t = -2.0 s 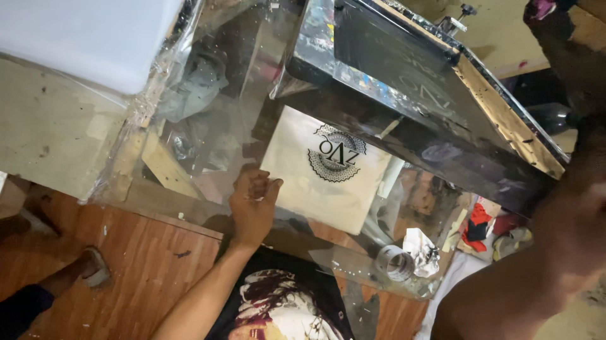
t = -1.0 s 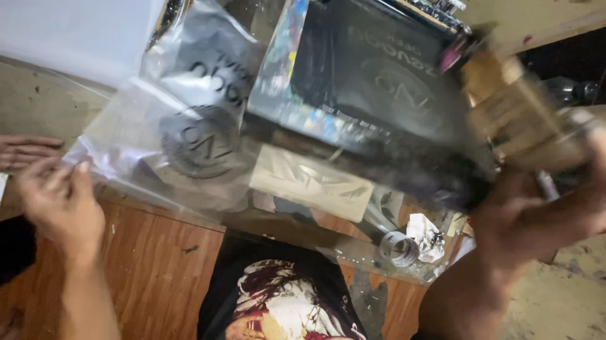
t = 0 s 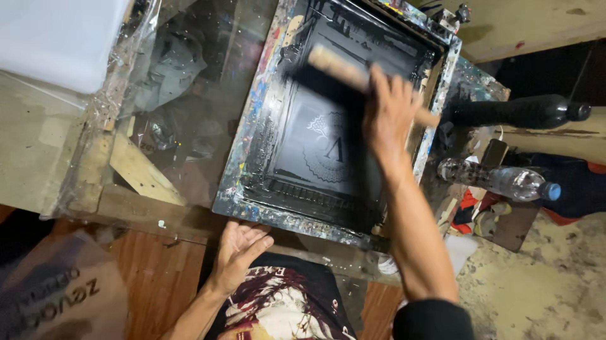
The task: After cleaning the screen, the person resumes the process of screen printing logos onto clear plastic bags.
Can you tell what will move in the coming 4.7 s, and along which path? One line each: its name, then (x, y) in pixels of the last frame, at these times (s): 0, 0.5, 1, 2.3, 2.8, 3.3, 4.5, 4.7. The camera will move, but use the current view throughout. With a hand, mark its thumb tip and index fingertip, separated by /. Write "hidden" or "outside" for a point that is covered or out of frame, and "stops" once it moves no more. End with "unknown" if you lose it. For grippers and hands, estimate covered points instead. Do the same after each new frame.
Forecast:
wooden squeegee: (369, 87) (334, 175) (345, 148) hidden hidden hidden (367, 101) (383, 54)
clear plastic bag: hidden hidden hidden (309, 165) (312, 156) (247, 163) (35, 313) hidden
left hand: (268, 247)/(249, 240) (258, 226)/(253, 220) (264, 224)/(263, 228) (250, 204)/(222, 172) (255, 199)/(254, 187) (146, 176)/(120, 164) (263, 251)/(235, 243) (259, 241)/(235, 238)
right hand: (375, 102)/(376, 71) (343, 198)/(336, 164) (342, 168)/(343, 135) unknown

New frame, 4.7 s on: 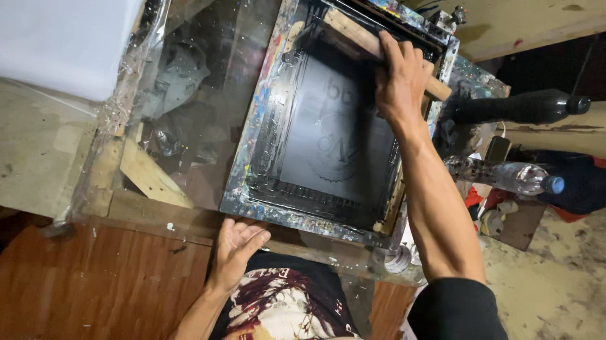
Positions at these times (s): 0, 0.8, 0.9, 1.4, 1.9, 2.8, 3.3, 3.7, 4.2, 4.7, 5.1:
paint-stained screen printing frame: (341, 115) (342, 117) (341, 116) (343, 116) (339, 115) (376, 99) (393, 89) (405, 82) (377, 107) (347, 117) (344, 117)
wooden squeegee: (383, 55) (354, 137) (343, 176) (337, 179) (368, 64) (491, 175) (541, 118) (578, 76) (466, 177) (351, 205) (367, 113)
clear plastic bag: (320, 205) (320, 205) (320, 205) (320, 205) (320, 205) (320, 205) (315, 165) (319, 177) (169, 129) (57, 310) (57, 310)
left hand: (266, 240)/(242, 237) (266, 236)/(248, 227) (267, 233)/(249, 222) (264, 221)/(252, 213) (264, 221)/(262, 226) (281, 221)/(268, 192) (252, 194)/(248, 186) (252, 193)/(249, 187) (96, 204)/(44, 197) (276, 260)/(247, 245) (273, 249)/(249, 239)
right hand: (379, 75)/(383, 41) (356, 150)/(351, 127) (346, 184)/(340, 164) (334, 194)/(331, 172) (360, 84)/(370, 53) (517, 184)/(541, 203) unknown

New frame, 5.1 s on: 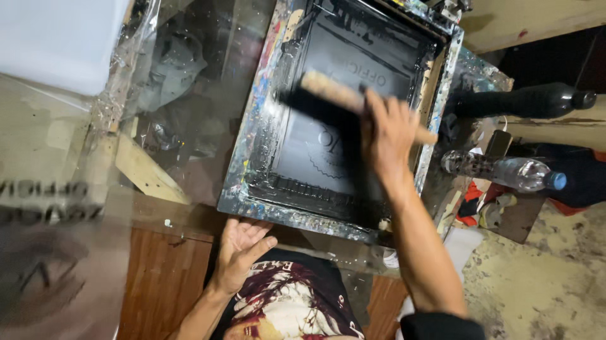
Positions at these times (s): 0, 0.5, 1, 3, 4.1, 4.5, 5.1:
paint-stained screen printing frame: (343, 111) (343, 114) (345, 115) (428, 66) (355, 113) (337, 112) (341, 109)
wooden squeegee: (366, 108) (349, 145) (338, 166) hidden (377, 195) (404, 46) (370, 88)
clear plastic bag: hidden hidden hidden (315, 160) (155, 133) (155, 133) hidden
left hand: (271, 246)/(247, 236) (262, 224)/(253, 215) (261, 224)/(255, 220) (258, 192)/(257, 185) (286, 268)/(275, 234) (269, 240)/(252, 231) (269, 239)/(248, 235)
right hand: (365, 116)/(369, 94) (354, 164)/(350, 136) (335, 186)/(336, 156) (585, 154)/outside (400, 217)/(411, 201) (405, 73)/(411, 42) (371, 99)/(367, 85)

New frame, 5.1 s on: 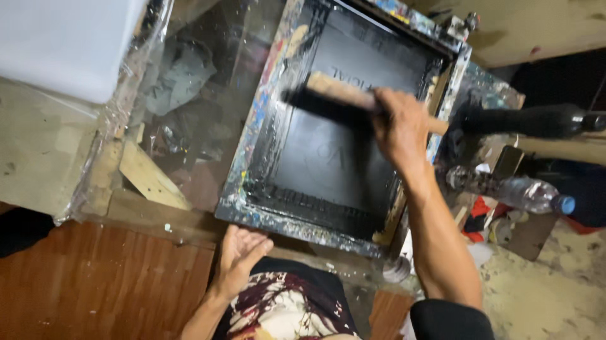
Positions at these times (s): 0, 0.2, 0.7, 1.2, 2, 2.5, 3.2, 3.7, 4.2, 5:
paint-stained screen printing frame: (346, 123) (346, 123) (350, 121) (347, 124) (373, 133) (425, 115) (407, 118) (372, 148) (349, 127) (349, 126)
wooden squeegee: (374, 104) (349, 186) (340, 198) (372, 97) (468, 223) outside outside (434, 219) (351, 203) (345, 190)
clear plastic bag: hidden hidden hidden hidden (301, 249) (319, 177) (283, 191) outside stops
left hand: (268, 250)/(248, 245) (267, 247)/(248, 244) (264, 229)/(256, 224) (266, 233)/(266, 233) (296, 297)/(295, 241) (261, 204)/(250, 187) (208, 175)/(195, 173) (199, 252)/(160, 219) (267, 252)/(240, 249) (261, 225)/(252, 217)
right hand: (375, 115)/(371, 101) (351, 187)/(347, 182) (335, 214)/(332, 193) (370, 120)/(373, 85) (487, 255)/(519, 247) outside (598, 205)/outside (467, 253)/(495, 252) (356, 215)/(352, 190) (347, 210)/(345, 178)

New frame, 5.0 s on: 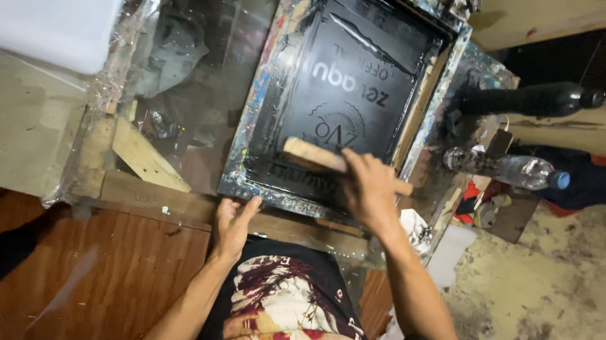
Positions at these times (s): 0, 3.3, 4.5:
paint-stained screen printing frame: (348, 104) (414, 91) (349, 98)
wooden squeegee: (346, 167) (578, 96) (361, 131)
clear plastic bag: hidden (255, 145) (38, 291)
left hand: (259, 205)/(249, 197) (166, 160)/(153, 153) (274, 238)/(257, 208)
right hand: (348, 188)/(346, 155) (587, 163)/(572, 148) (365, 148)/(367, 119)

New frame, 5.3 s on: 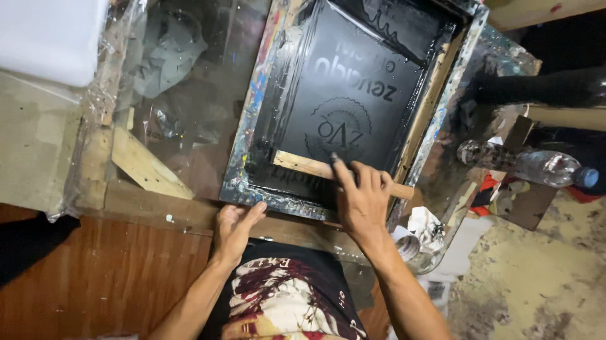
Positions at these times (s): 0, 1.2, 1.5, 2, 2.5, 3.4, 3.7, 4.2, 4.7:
paint-stained screen printing frame: (352, 99) (352, 94) (376, 109) (454, 79) (469, 94) (417, 114) (402, 120) (354, 94) (349, 104)
wooden squeegee: (343, 175) (384, 142) (460, 202) outside outside (545, 183) (493, 198) (385, 177) (398, 25)
clear plastic bag: (350, 201) (350, 201) (350, 201) (328, 141) (335, 144) (106, 87) (102, 102) (110, 114) (110, 114)
left hand: (264, 210)/(258, 206) (275, 236)/(269, 241) (296, 273)/(292, 219) (261, 180)/(245, 163) (277, 195)/(265, 189) outside (22, 205)/outside (284, 248)/(263, 222) (282, 235)/(260, 228)
right hand: (340, 192)/(338, 164) (404, 162)/(409, 136) (493, 224)/(519, 235) outside outside unknown

